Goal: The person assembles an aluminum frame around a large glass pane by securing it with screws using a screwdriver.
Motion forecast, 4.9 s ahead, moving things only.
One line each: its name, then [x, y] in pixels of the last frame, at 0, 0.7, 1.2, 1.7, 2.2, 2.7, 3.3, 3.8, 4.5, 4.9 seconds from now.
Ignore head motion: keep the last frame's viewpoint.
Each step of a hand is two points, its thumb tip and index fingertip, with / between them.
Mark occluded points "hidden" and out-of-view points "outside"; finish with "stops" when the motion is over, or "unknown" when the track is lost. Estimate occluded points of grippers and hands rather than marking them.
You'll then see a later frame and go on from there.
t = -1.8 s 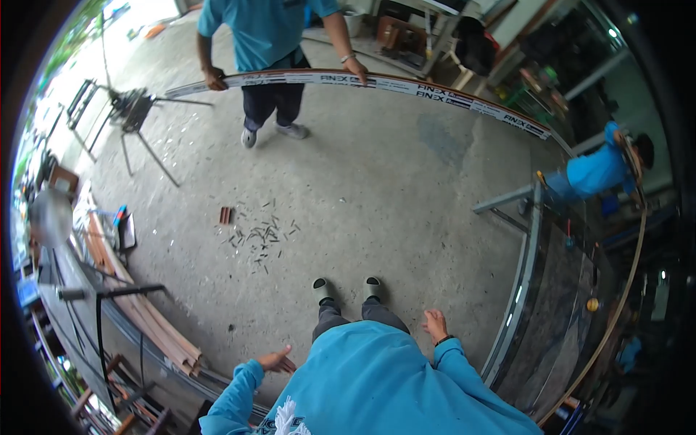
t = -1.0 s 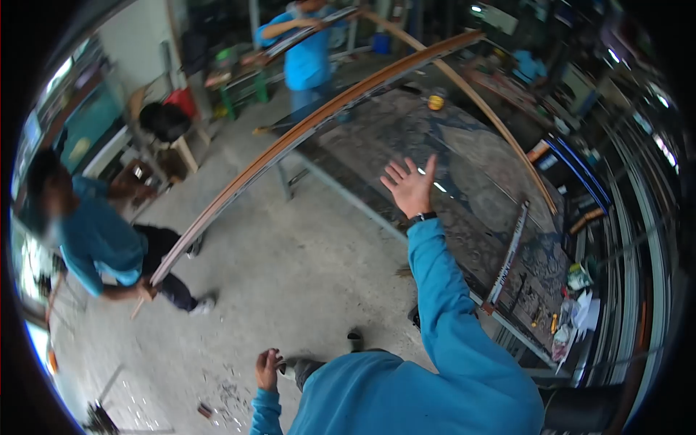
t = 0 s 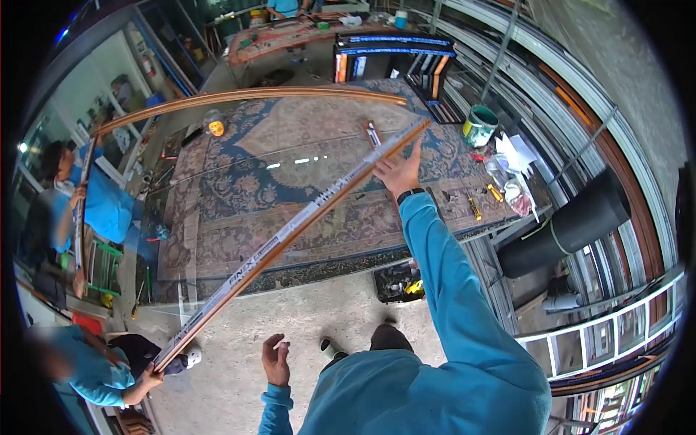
long wood-tone aluminum profile with FINEX tape: [291, 232] [367, 292] [379, 292] [423, 263] [502, 251] [525, 248] [522, 250] [515, 249] stops
left hand: [284, 344]/[279, 337] [349, 309]/[344, 326] [347, 287]/[355, 292] [361, 269]/[335, 262] [521, 226]/[522, 220] [541, 233]/[543, 231] [537, 236]/[540, 237] [530, 236]/[533, 235] [529, 236]/[535, 237] [519, 230]/[525, 227]
right hand: [419, 140]/[392, 153] [446, 221]/[465, 216] [472, 249]/[473, 256] [505, 226]/[498, 236] [540, 225]/[535, 224] [552, 237]/[549, 231] [545, 240]/[546, 236] stops

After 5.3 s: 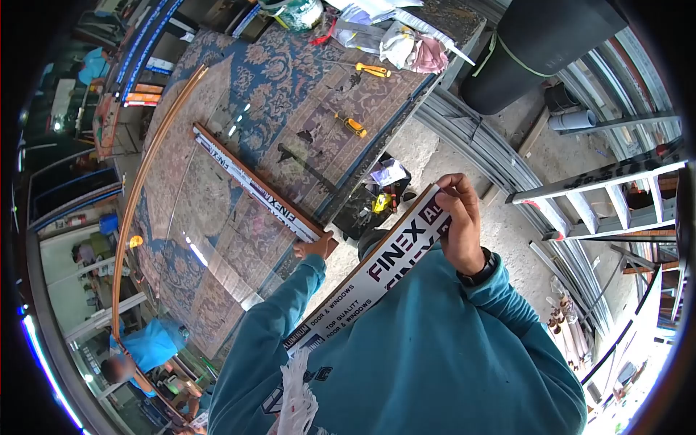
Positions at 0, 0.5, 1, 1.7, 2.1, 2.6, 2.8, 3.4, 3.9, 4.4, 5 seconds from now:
long wood-tone aluminum profile with FINEX tape: [332, 312] [325, 319] [319, 316] [330, 290] [329, 275] [335, 282] [334, 292] [338, 315] [329, 313] [324, 307] [318, 310]
short wood-tone aluminum profile with FINEX tape: [254, 185] [272, 167] [307, 151] [305, 134] [316, 128] [312, 150] [313, 157] [316, 175] [312, 171] [296, 159] [297, 163]
screwdriver with black and yellow handle: [352, 124] [352, 124] [352, 124] [352, 124] [364, 125] [478, 268] [455, 304] [458, 314] [463, 302] stops
left hand: [330, 231]/[298, 246] [324, 181]/[329, 183] [370, 188]/[369, 159] [362, 178]/[375, 149] [347, 176]/[389, 146] [368, 202]/[382, 159] [370, 201]/[388, 167] [384, 215]/[405, 195] [356, 204]/[387, 186] [334, 179]/[363, 166] [337, 187]/[357, 166]
right hand: [442, 198]/[441, 188] [430, 213]/[428, 201] [412, 221]/[416, 198] [363, 139]/[363, 123] [371, 139]/[370, 135] [489, 298]/[489, 279] [470, 336]/[472, 316] [473, 351]/[477, 334] [504, 334]/[486, 317] [502, 331]/[487, 317] [503, 328]/[488, 314]

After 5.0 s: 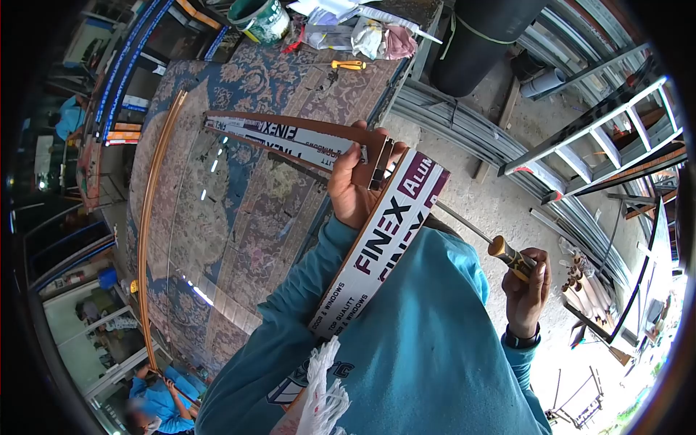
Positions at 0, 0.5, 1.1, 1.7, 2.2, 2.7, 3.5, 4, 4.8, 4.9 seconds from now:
long wood-tone aluminum profile with FINEX tape: [350, 291] [349, 292] [348, 288] [355, 277] [360, 261] [359, 247] stops
short wood-tone aluminum profile with FINEX tape: [299, 140] [300, 141] [299, 138] [311, 126] [316, 105] [306, 95] [310, 102] [302, 99] [281, 92] [281, 91]
screwdriver with black and yellow handle: [497, 248] [496, 251] [495, 248] [498, 242] [504, 229] [507, 219] stops
left hand: [347, 150]/[363, 127] [351, 159]/[364, 131] [346, 159]/[360, 129] [358, 146]/[372, 121] [363, 126]/[378, 101] [363, 119]/[371, 91] [364, 119]/[371, 95] [363, 121]/[369, 93] [375, 122]/[364, 88] [376, 124]/[365, 89]
right hand: [544, 263]/[525, 255] [544, 264]/[525, 258] [544, 261]/[524, 255] [544, 260]/[526, 254] [549, 246]/[530, 242] [554, 236]/[534, 232] [551, 241]/[530, 238] [552, 241]/[531, 237] [567, 236]/[538, 236] [556, 238]/[534, 237]

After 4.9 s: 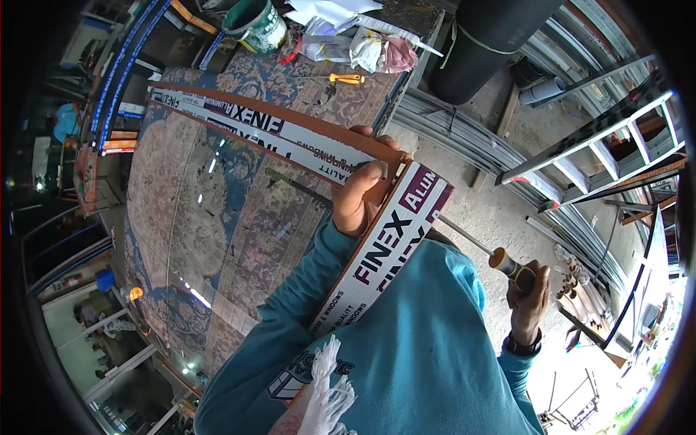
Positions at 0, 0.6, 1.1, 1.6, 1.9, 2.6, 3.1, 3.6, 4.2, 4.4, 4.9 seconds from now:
long wood-tone aluminum profile with FINEX tape: [352, 291] [347, 298] [346, 297] [348, 300] [349, 305] [356, 306] [353, 305] [352, 301] [348, 296] [348, 297] [369, 287]
short wood-tone aluminum profile with FINEX tape: [277, 132] [260, 131] [263, 126] [257, 126] [248, 134] [265, 135] [262, 137] [262, 132] [264, 120] [245, 118] [255, 119]
screwdriver with black and yellow handle: [498, 259] [496, 253] [490, 252] [501, 258] [449, 186] [338, 115] stops
left hand: [375, 169]/[365, 127] [373, 175]/[364, 131] [371, 173]/[363, 131] [381, 178]/[367, 134] [381, 187]/[366, 141] [384, 197]/[373, 153] [385, 196]/[373, 152] [389, 198]/[379, 150] [393, 195]/[389, 155] [402, 198]/[393, 151] [418, 221]/[393, 164]
right hand: [548, 272]/[526, 269] [542, 270]/[523, 260] [535, 272]/[514, 274] [538, 266]/[517, 271] [460, 187]/[452, 197] [438, 185]/[401, 169] [401, 214]/[411, 180] [402, 205]/[409, 181] [400, 183]/[407, 155] [411, 170]/[417, 151] [465, 134]/[430, 137]

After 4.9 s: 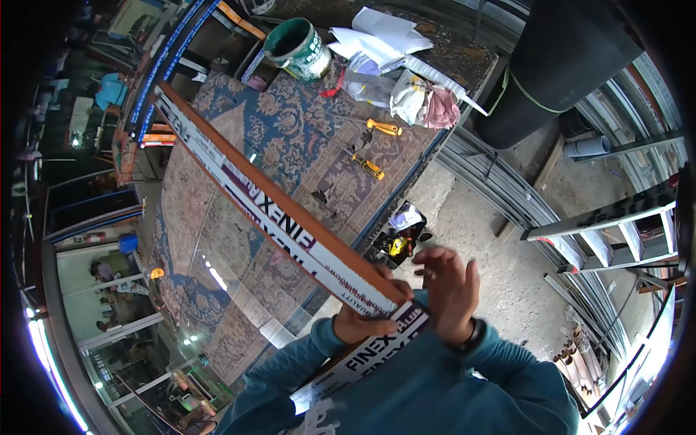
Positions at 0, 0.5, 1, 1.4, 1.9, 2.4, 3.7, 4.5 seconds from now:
long wood-tone aluminum profile with FINEX tape: [339, 373] [348, 381] [329, 379] [320, 376] [330, 385] [344, 385] hidden [370, 373]
short wood-tone aluminum profile with FINEX tape: [272, 211] [291, 223] [294, 265] [306, 277] [331, 302] [343, 303] hidden [328, 345]
screwdriver with black and yellow handle: [370, 166] [372, 170] [474, 346] [438, 390] [453, 408] [450, 410] [433, 423] [440, 431]
left hand: [396, 329]/[390, 274] [389, 327]/[383, 277] [370, 324]/[387, 292] [368, 316]/[387, 291] [378, 338]/[398, 313] [393, 342]/[418, 322] unknown
right hand: [468, 255]/[434, 249] [376, 189]/[366, 173] [474, 379]/[478, 364] [443, 426]/[446, 415] outside outside outside outside

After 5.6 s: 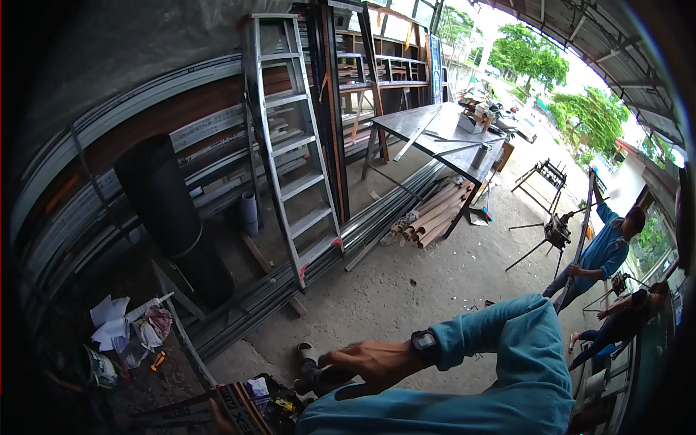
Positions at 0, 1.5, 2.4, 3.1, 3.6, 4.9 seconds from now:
long wood-tone aluminum profile with FINEX tape: [245, 413] [247, 407] outside outside outside outside
short wood-tone aluminum profile with FINEX tape: [176, 414] [177, 407] [176, 397] [170, 402] [171, 405] [178, 403]
screwdriver with black and yellow handle: [310, 384] [315, 376] [312, 369] [313, 376] stops
left hand: [213, 379]/[218, 362] [199, 393]/[202, 375] [197, 392]/[196, 376] [196, 396]/[190, 382] [198, 398]/[193, 384] [206, 396]/[205, 385]
right hand: [336, 385]/[327, 366] [345, 372]/[327, 362] [344, 373]/[334, 356] [341, 380]/[331, 361] [338, 368]/[343, 372] [333, 356]/[341, 366]

